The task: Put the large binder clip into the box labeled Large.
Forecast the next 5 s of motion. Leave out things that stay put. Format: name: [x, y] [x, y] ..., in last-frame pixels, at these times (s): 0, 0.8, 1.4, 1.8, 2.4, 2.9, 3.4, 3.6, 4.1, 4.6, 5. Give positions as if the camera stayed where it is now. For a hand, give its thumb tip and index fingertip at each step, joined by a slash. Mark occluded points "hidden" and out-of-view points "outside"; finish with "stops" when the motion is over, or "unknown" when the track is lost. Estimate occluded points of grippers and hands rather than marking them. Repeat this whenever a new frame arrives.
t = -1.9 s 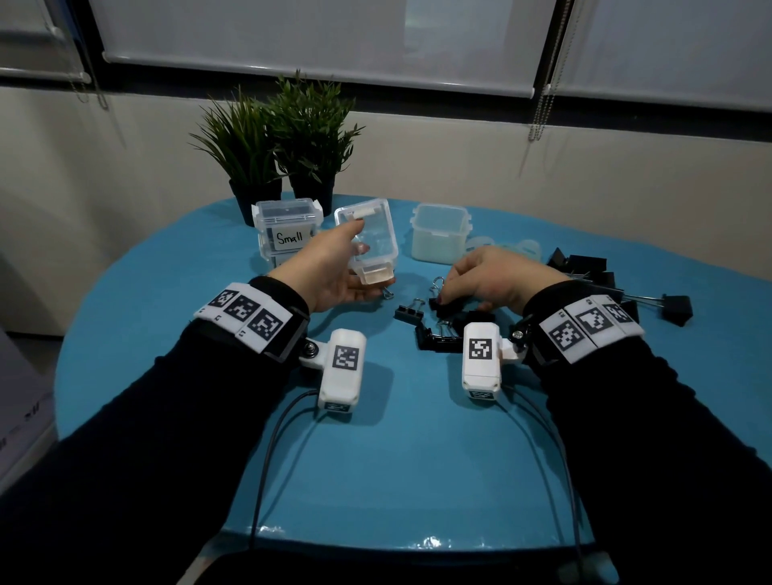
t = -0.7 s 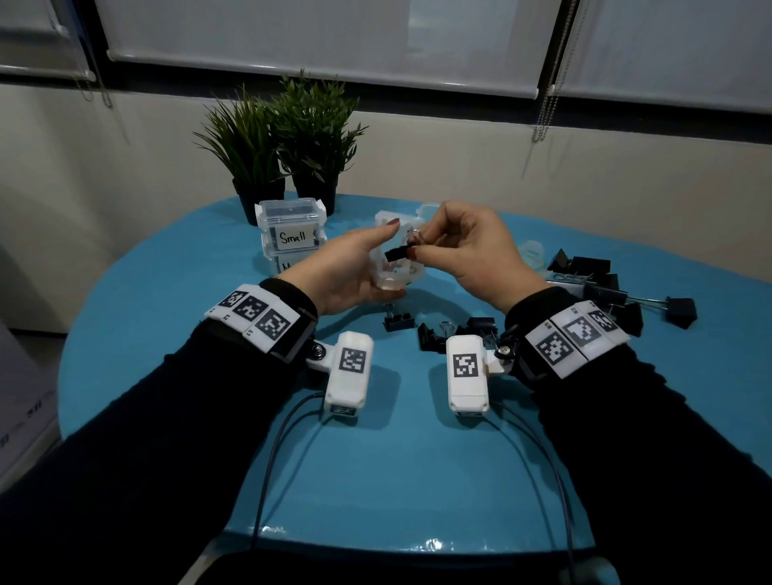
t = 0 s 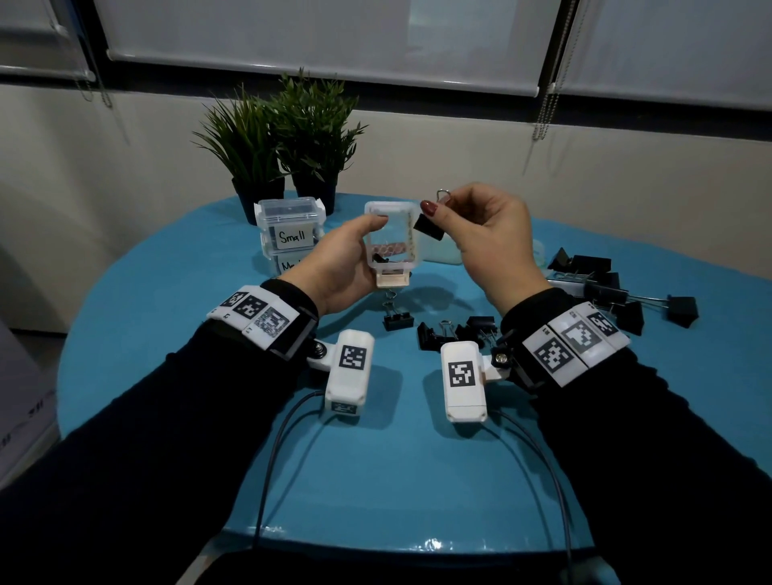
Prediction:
clear box labeled MEDIUM in bold capitals: [391, 239] [413, 261] [405, 236] [373, 215] [369, 221] [378, 230] [402, 250] [412, 258] [417, 257] [399, 254] [400, 245]
black binder clip: [428, 226] [415, 257] [405, 256] [376, 231] [372, 239] [378, 248] [404, 268] hidden hidden hidden hidden
black binder clip: hidden hidden hidden [385, 285] [385, 285] [435, 236] [411, 230] [407, 251] [417, 255] [404, 266] [406, 260]
left hand: [381, 221]/[401, 223] [407, 221]/[414, 237] [388, 212]/[398, 226] [350, 192]/[362, 203] [342, 194]/[363, 204] [359, 200]/[378, 215] [394, 219]/[400, 232] [406, 223]/[409, 239] [409, 225]/[412, 236] [390, 222]/[398, 233] [390, 220]/[396, 229]
right hand: [428, 206]/[437, 211] [416, 246]/[409, 234] [425, 250]/[403, 255] [446, 225]/[427, 207] [413, 301]/[410, 295] [437, 254]/[429, 227] [415, 241]/[427, 228] [412, 251]/[414, 242] [414, 246]/[405, 237] [435, 261]/[391, 232] [433, 262]/[381, 242]

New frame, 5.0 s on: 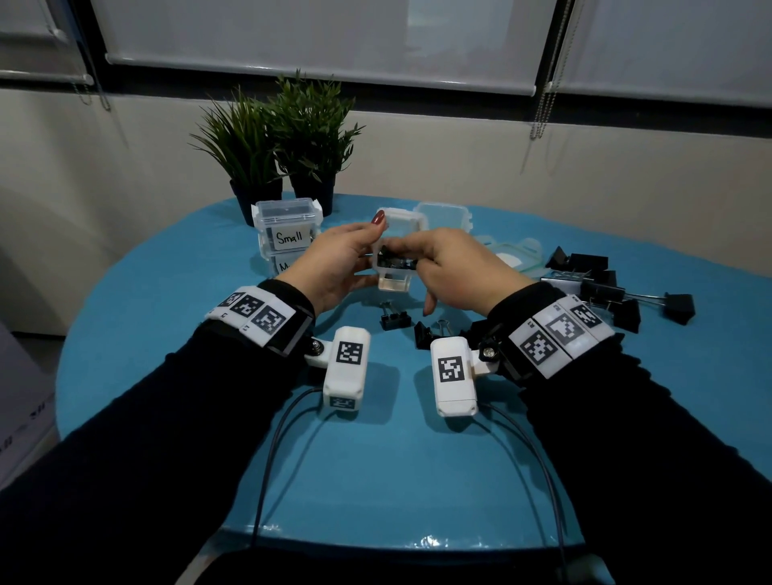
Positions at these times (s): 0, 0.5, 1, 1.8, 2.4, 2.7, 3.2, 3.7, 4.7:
clear box labeled MEDIUM in bold capitals: [397, 245] [356, 198] [366, 208] [394, 231] [409, 240] [403, 238] [406, 233] [400, 243] [388, 245]
black binder clip: [397, 259] [347, 208] [349, 218] [374, 239] hidden hidden hidden hidden hidden
black binder clip: [388, 261] [388, 261] [378, 259] [397, 189] [394, 240] [389, 245] [400, 243] [397, 255] [389, 258]
left hand: [386, 220]/[393, 229] [322, 181]/[348, 189] [333, 184]/[357, 196] [377, 201]/[387, 219] [396, 210]/[405, 226] [390, 208]/[395, 222] [390, 207]/[405, 219] [400, 240]/[411, 230] [391, 238]/[389, 224]
right hand: [430, 261]/[378, 242] [424, 254]/[399, 248] [400, 268]/[388, 263] [428, 197]/[422, 180] [415, 229]/[411, 222] [415, 233]/[406, 236] [422, 255]/[401, 237] [416, 269]/[402, 249] [421, 353]/[426, 331]

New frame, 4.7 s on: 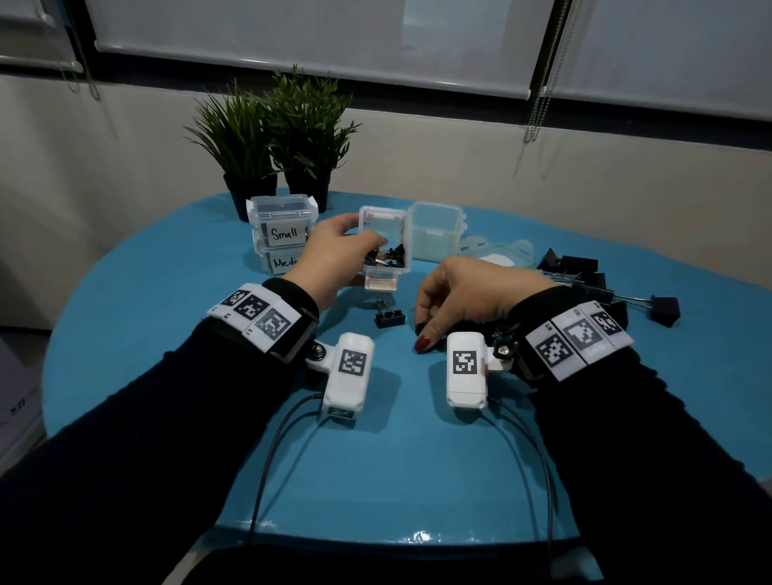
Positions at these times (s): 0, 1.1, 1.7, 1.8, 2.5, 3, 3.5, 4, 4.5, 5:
clear box labeled MEDIUM in bold capitals: [384, 244] [415, 257] [404, 255] [402, 256] [398, 253] [398, 252] [410, 264] [410, 267] [398, 260] [398, 251]
black binder clip: [423, 330] [409, 238] [406, 258] [404, 260] [398, 260] [398, 260] hidden hidden hidden hidden
black binder clip: [446, 332] [446, 332] [446, 332] [446, 332] [446, 332] [444, 338] [432, 250] [414, 265] [402, 259] [401, 254]
left hand: [388, 236]/[385, 223] [413, 255]/[419, 231] [398, 245]/[409, 234] [396, 244]/[408, 236] [393, 243]/[400, 233] [394, 246]/[398, 233] [402, 255]/[413, 247] [407, 254]/[416, 248] [399, 228]/[410, 236] [390, 231]/[398, 228]
right hand: [415, 352]/[420, 329] [415, 241]/[416, 233] [425, 232]/[410, 237] [426, 237]/[410, 240] [416, 303]/[438, 293] [433, 341]/[438, 332] [415, 233]/[431, 228] [430, 256]/[406, 251] [430, 249]/[410, 244] [458, 257]/[450, 251]

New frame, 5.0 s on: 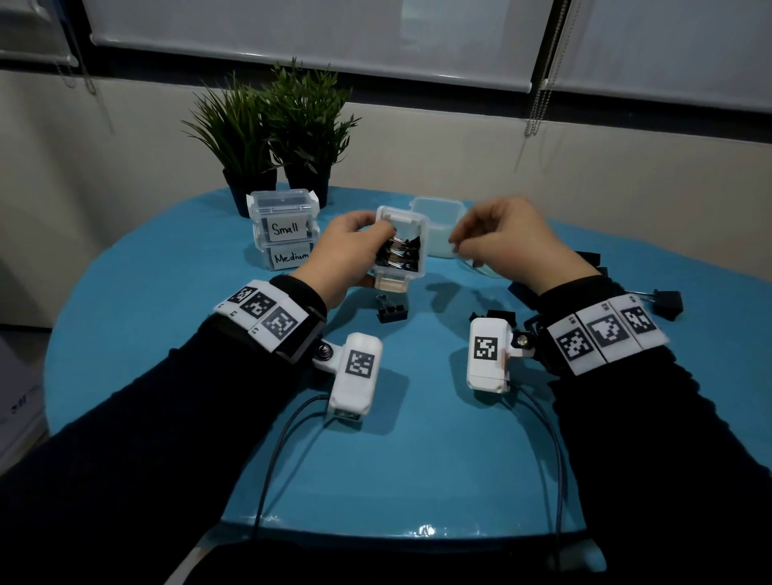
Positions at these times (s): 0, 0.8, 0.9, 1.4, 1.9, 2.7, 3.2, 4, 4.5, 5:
clear box labeled MEDIUM in bold capitals: [399, 246] [406, 249] [405, 250] [403, 254] [416, 261] [407, 255] [403, 257] [393, 244] [396, 249] [403, 254]
black binder clip: [478, 318] [465, 308] [468, 311] [445, 291] [424, 214] [412, 248] [405, 253] [396, 244] [400, 249] hidden
black binder clip: hidden [415, 310] [415, 310] [415, 310] [415, 310] [415, 310] [415, 310] [415, 310] [415, 309] [444, 235]
left hand: [391, 226]/[400, 223] [398, 230]/[404, 231] [398, 230]/[404, 232] [404, 218]/[403, 230] [409, 214]/[416, 237] [407, 216]/[408, 227] [402, 232]/[405, 228] [386, 223]/[390, 217] [395, 229]/[399, 220] [405, 241]/[404, 224]
right hand: [460, 252]/[453, 245] [463, 322]/[483, 293] [472, 342]/[485, 312] [435, 311]/[447, 285] [426, 227]/[441, 204] [421, 227]/[422, 213] [427, 245]/[418, 221] [456, 241]/[452, 235] [415, 327]/[428, 308] [441, 236]/[457, 232]

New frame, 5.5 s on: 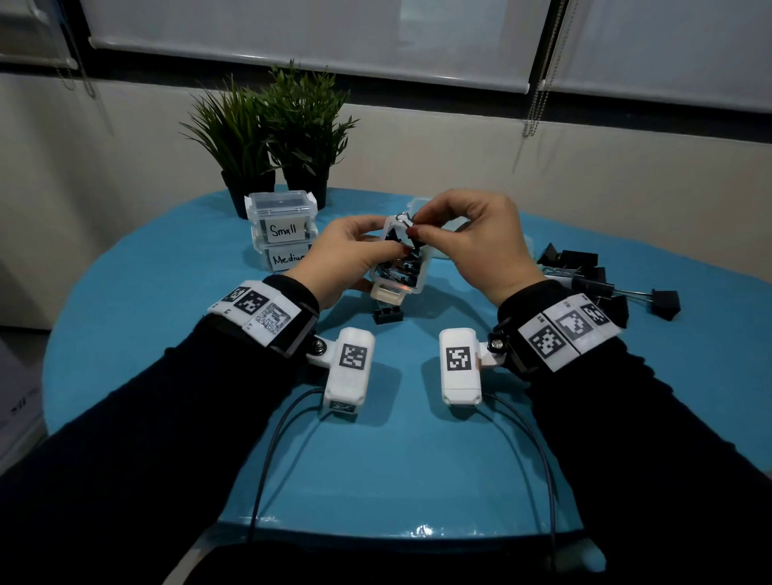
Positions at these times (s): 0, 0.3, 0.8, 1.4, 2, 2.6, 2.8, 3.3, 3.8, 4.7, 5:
clear box labeled MEDIUM in bold capitals: [401, 261] [401, 261] [405, 257] [401, 254] [370, 238] [385, 260] [389, 266] [397, 264] [398, 266] [417, 289] [420, 300]
black binder clip: [407, 235] [401, 234] [408, 248] [408, 244] [372, 224] [388, 249] hidden hidden hidden hidden hidden
black binder clip: [387, 315] [387, 315] [387, 315] [387, 315] [386, 316] [424, 228] [397, 253] [403, 253] [399, 253] hidden hidden
left hand: [406, 249]/[407, 227] [409, 240]/[408, 228] [407, 236]/[411, 229] [397, 231]/[404, 241] [359, 200]/[367, 220] [377, 221]/[380, 245] [387, 222]/[390, 252] [398, 251]/[399, 257] [395, 259]/[394, 260] [309, 177]/[293, 155] [314, 216]/[244, 188]
right hand: [417, 228]/[419, 221] [416, 230]/[416, 223] [415, 235]/[405, 227] [417, 229]/[417, 231] [391, 325]/[384, 296] [421, 235]/[431, 229] [401, 263]/[404, 248] [412, 241]/[418, 235] [402, 263]/[408, 258] [406, 250]/[411, 252] [417, 272]/[422, 268]

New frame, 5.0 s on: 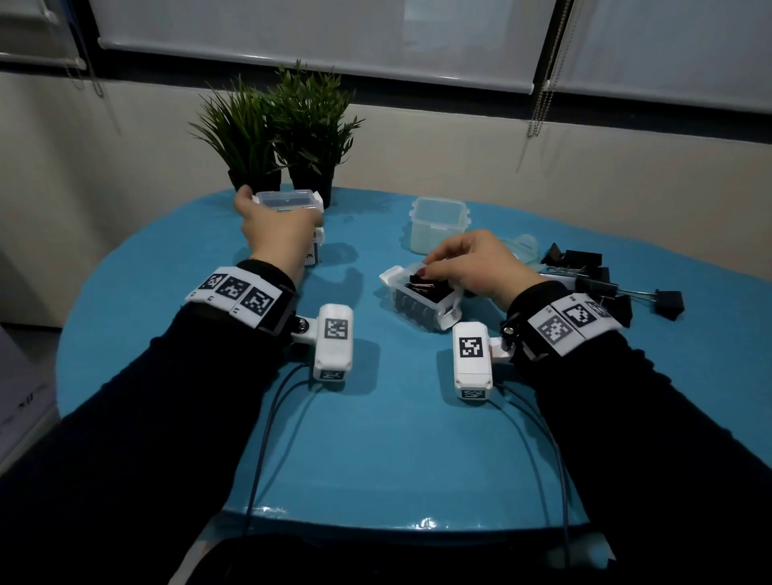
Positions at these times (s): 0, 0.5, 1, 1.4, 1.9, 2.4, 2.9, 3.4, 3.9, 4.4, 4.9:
clear box labeled MEDIUM in bold capitals: [425, 298] [379, 279] [374, 278] [381, 278] [381, 279] [383, 278] [384, 278] [386, 278] [385, 276] [384, 271] [354, 256]
stacked clear boxes labeled Small and Medium: [296, 221] [307, 229] [318, 190] [390, 222] [383, 224] [387, 225] [386, 224] [389, 224] [386, 222] [386, 218] [351, 205]
left hand: [320, 214]/[251, 187] [325, 234]/[289, 216] [327, 200]/[298, 183] [396, 219]/[380, 197] [381, 228]/[382, 204] [385, 231]/[381, 205] [386, 228]/[384, 208] [390, 219]/[357, 246] [389, 226]/[347, 237] [387, 219]/[358, 229] [354, 230]/[327, 202]
right hand: [421, 271]/[427, 267] [423, 264]/[412, 272] [393, 281]/[383, 252] [396, 282]/[409, 251] [396, 278]/[407, 254] [401, 282]/[416, 245] [429, 273]/[424, 235] [394, 270]/[405, 238] [397, 269]/[412, 247] [399, 276]/[395, 259] [409, 259]/[403, 233]

